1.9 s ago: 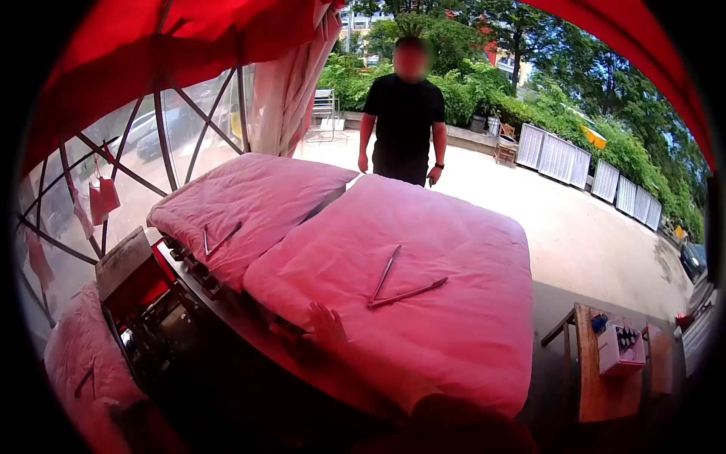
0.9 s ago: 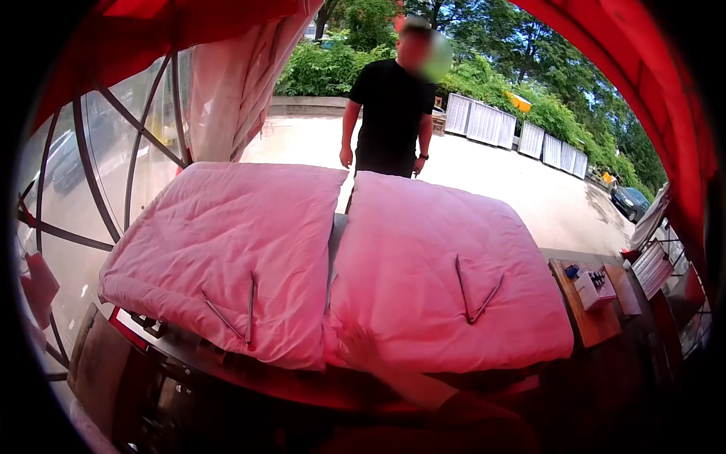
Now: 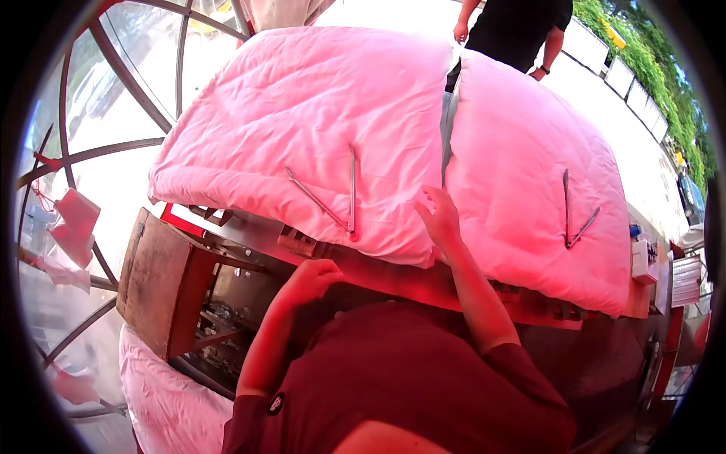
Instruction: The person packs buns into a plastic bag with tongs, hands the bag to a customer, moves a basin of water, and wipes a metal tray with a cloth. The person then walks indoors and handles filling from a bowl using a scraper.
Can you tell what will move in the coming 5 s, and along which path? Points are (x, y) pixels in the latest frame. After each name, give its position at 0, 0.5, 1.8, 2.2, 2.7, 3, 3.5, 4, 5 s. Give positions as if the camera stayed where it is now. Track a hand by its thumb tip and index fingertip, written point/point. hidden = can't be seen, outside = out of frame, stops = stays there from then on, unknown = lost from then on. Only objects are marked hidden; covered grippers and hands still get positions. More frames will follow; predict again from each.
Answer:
metal tongs with red ring: (336, 199) (336, 199) (336, 199) (336, 199) (336, 199) (336, 199) (328, 165) (434, 177) (189, 203)
white quilt: (318, 136) (318, 136) (318, 136) (318, 136) (318, 136) (318, 136) (318, 136) (318, 136) (255, 113)
left hand: (345, 276)/(343, 282) (293, 341)/(293, 342) (179, 222)/(179, 224) (192, 185)/(191, 175) (200, 193)/(199, 181) (200, 192)/(200, 181) (181, 153)/(192, 128) (208, 164)/(217, 162) (163, 218)/(167, 218)
right hand: (417, 212)/(430, 194) (327, 217)/(329, 179) (264, 202)/(272, 188) (265, 202)/(273, 190) (263, 196)/(278, 178) (315, 189)/(351, 166) (329, 185)/(345, 164) (416, 196)/(436, 194) (214, 195)/(212, 186)

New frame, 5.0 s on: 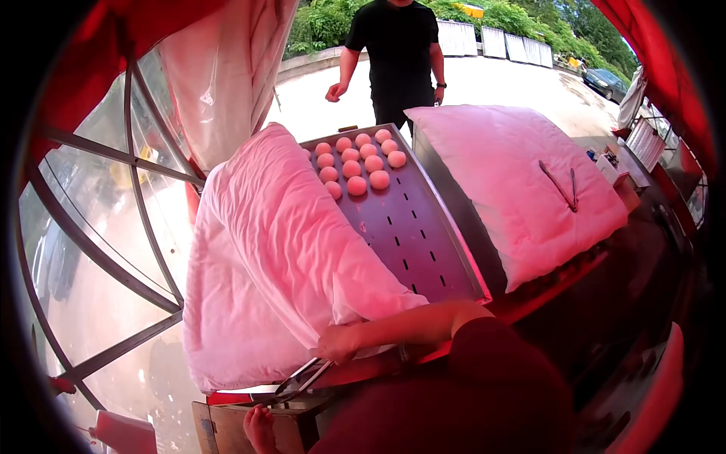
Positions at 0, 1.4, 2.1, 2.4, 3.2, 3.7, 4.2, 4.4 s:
metal tongs with red ring: (301, 379) (303, 297) (313, 290) (310, 287) (309, 287) (310, 284) (293, 267) (329, 203)
left hand: (255, 408)/(259, 406) (254, 404)/(250, 396) (306, 361)/(278, 345) (307, 368)/(276, 347) (310, 365)/(280, 346) (307, 369)/(277, 347) (305, 363)/(278, 343) (303, 363)/(276, 344)
right hand: (331, 356)/(319, 350) (317, 310)/(317, 283) (320, 298)/(319, 281) (319, 298)/(318, 280) (319, 300)/(317, 280) (319, 297)/(318, 278) (309, 292)/(316, 276) (322, 214)/(327, 221)

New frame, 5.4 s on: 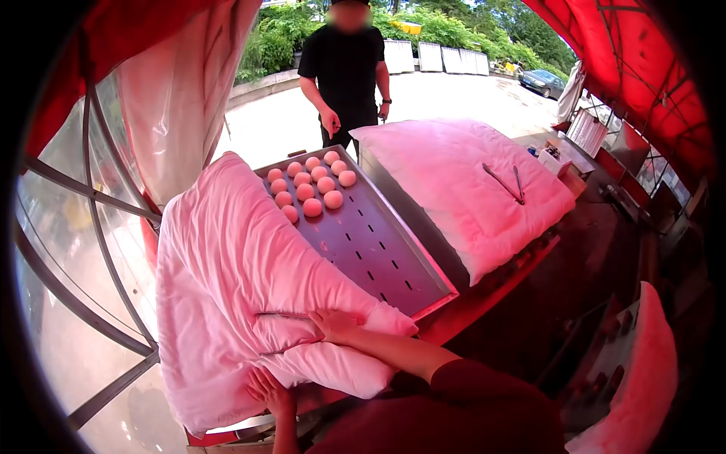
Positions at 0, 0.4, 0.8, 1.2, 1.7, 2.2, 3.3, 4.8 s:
metal tongs with red ring: (297, 330) (297, 323) (298, 318) (279, 333) (262, 334) (240, 373) (217, 441) (217, 441)
left hand: (286, 383)/(261, 369) (286, 382)/(261, 368) (285, 382)/(261, 367) (284, 389)/(259, 371) outside unknown
right hand: (312, 342)/(309, 310) (309, 338)/(312, 307) (319, 330)/(310, 309) (317, 327)/(309, 304) (300, 324)/(291, 283) (253, 324)/(244, 306) unknown

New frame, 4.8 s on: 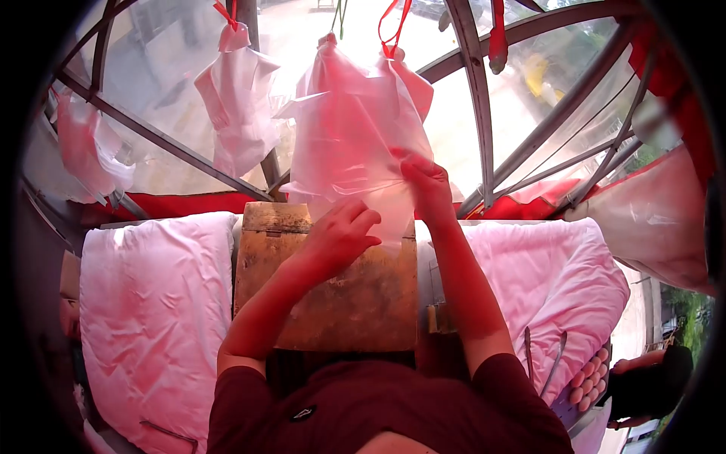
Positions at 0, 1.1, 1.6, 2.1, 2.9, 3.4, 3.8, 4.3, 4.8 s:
metal tongs with red ring: (542, 365) (542, 365) (542, 365) (542, 365) (542, 365) (542, 365) (580, 389) (607, 448) (607, 432)
clear plastic bag: (357, 170) (562, 392) (576, 414) (593, 416) (595, 403) (611, 336) (612, 381) (597, 427) (577, 428)
left hand: (372, 238)/(374, 221) (579, 375)/(572, 377) (584, 408)/(586, 400) (625, 441)/(626, 441) (609, 376)/(611, 372) (586, 346)/(592, 348) (622, 374)/(625, 373) (586, 424)/(596, 424) (574, 419)/(581, 423)
right hand: (406, 163)/(398, 159) (588, 383)/(588, 382) (592, 404)/(585, 406) (601, 420)/(596, 419) (618, 393)/(617, 395) (581, 386)/(588, 377) (548, 395)/(574, 385) (571, 436)/(575, 435) (569, 428)/(577, 424)

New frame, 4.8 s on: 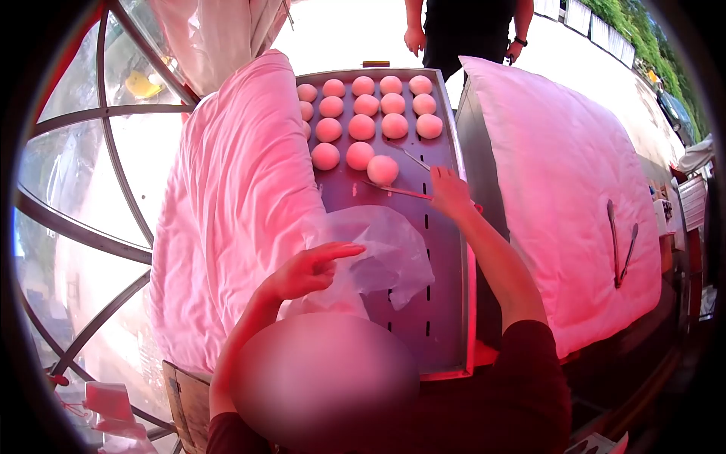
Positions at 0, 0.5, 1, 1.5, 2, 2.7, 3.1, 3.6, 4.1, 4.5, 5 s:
metal tongs with red ring: (414, 178) (443, 204) (443, 228) (381, 160) (452, 183) (432, 266) (428, 240) (432, 165) (79, 288) (224, 295) (532, 120)
white quilt: (238, 204) (238, 204) (238, 204) (238, 204) (238, 204) (238, 204) (238, 204) (238, 204) (238, 204) (235, 238) (341, 220)
clear plastic bag: (374, 255) (389, 244) (399, 225) (365, 238) (405, 241) (378, 238) (409, 238) (361, 230) (175, 333) (166, 368) (177, 327)
round steamed bun: (382, 170) (435, 194) (407, 207) (371, 256) (410, 255) hidden hidden (362, 246) hidden hidden hidden
round steamed bun: (360, 155) (411, 146) (372, 203) (362, 229) (382, 257) (360, 256) (351, 240) (341, 224) hidden hidden hidden
round steamed bun: (326, 157) (326, 157) (326, 157) (326, 157) (417, 125) (379, 228) (400, 236) (389, 231) (212, 301) (197, 303) (184, 304)
left hand: (327, 282)/(359, 250) (345, 258)/(374, 203) (407, 307)/(453, 253) (345, 283)/(377, 222) (368, 254)/(398, 190) (329, 238)/(369, 191) (362, 243)/(409, 193) (287, 218)/(301, 181) (150, 309)/(158, 316) (144, 362)/(149, 367) (131, 335)/(137, 341)
right hand: (436, 191)/(434, 174) (451, 259)/(452, 232) (449, 234)/(449, 208) (399, 178)/(404, 159) (459, 232)/(463, 214) (460, 307)/(454, 277) (445, 248)/(442, 219) (413, 201)/(428, 192) (127, 290)/(116, 269) (245, 288)/(240, 280) (545, 165)/(553, 152)

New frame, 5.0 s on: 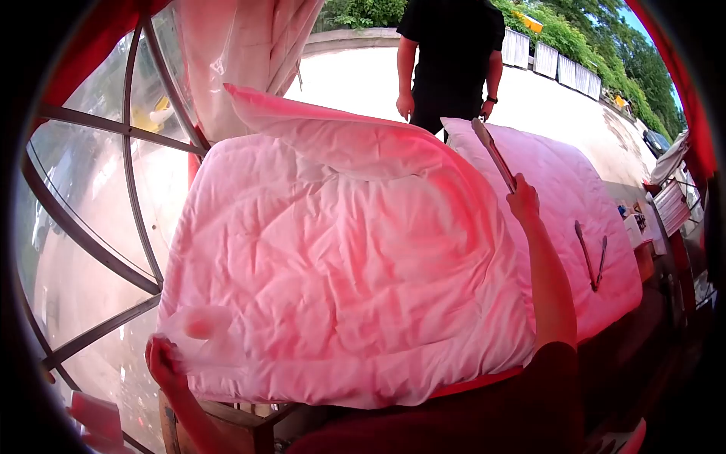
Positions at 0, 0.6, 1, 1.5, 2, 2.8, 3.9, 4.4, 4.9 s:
metal tongs with red ring: (499, 162) (493, 270) (488, 292) (441, 401) outside hidden hidden hidden hidden
white quilt: (352, 255) (350, 261) (330, 272) (330, 272) (330, 272) (330, 272) hidden hidden hidden
clear plastic bag: (206, 335) (256, 341) (265, 376) (281, 446) outside (588, 444) hidden hidden hidden
round steamed bun: (204, 322) (254, 331) (278, 365) (299, 445) outside (597, 448) hidden hidden hidden
left hand: (153, 338)/(160, 344) (197, 333)/(206, 337) (228, 346)/(232, 352) (282, 425)/(284, 429) outside (597, 436)/(596, 436) unknown
right hand: (512, 194)/(517, 183) (492, 304)/(506, 294) (480, 333)/(500, 319) (417, 435)/(438, 429) outside unknown

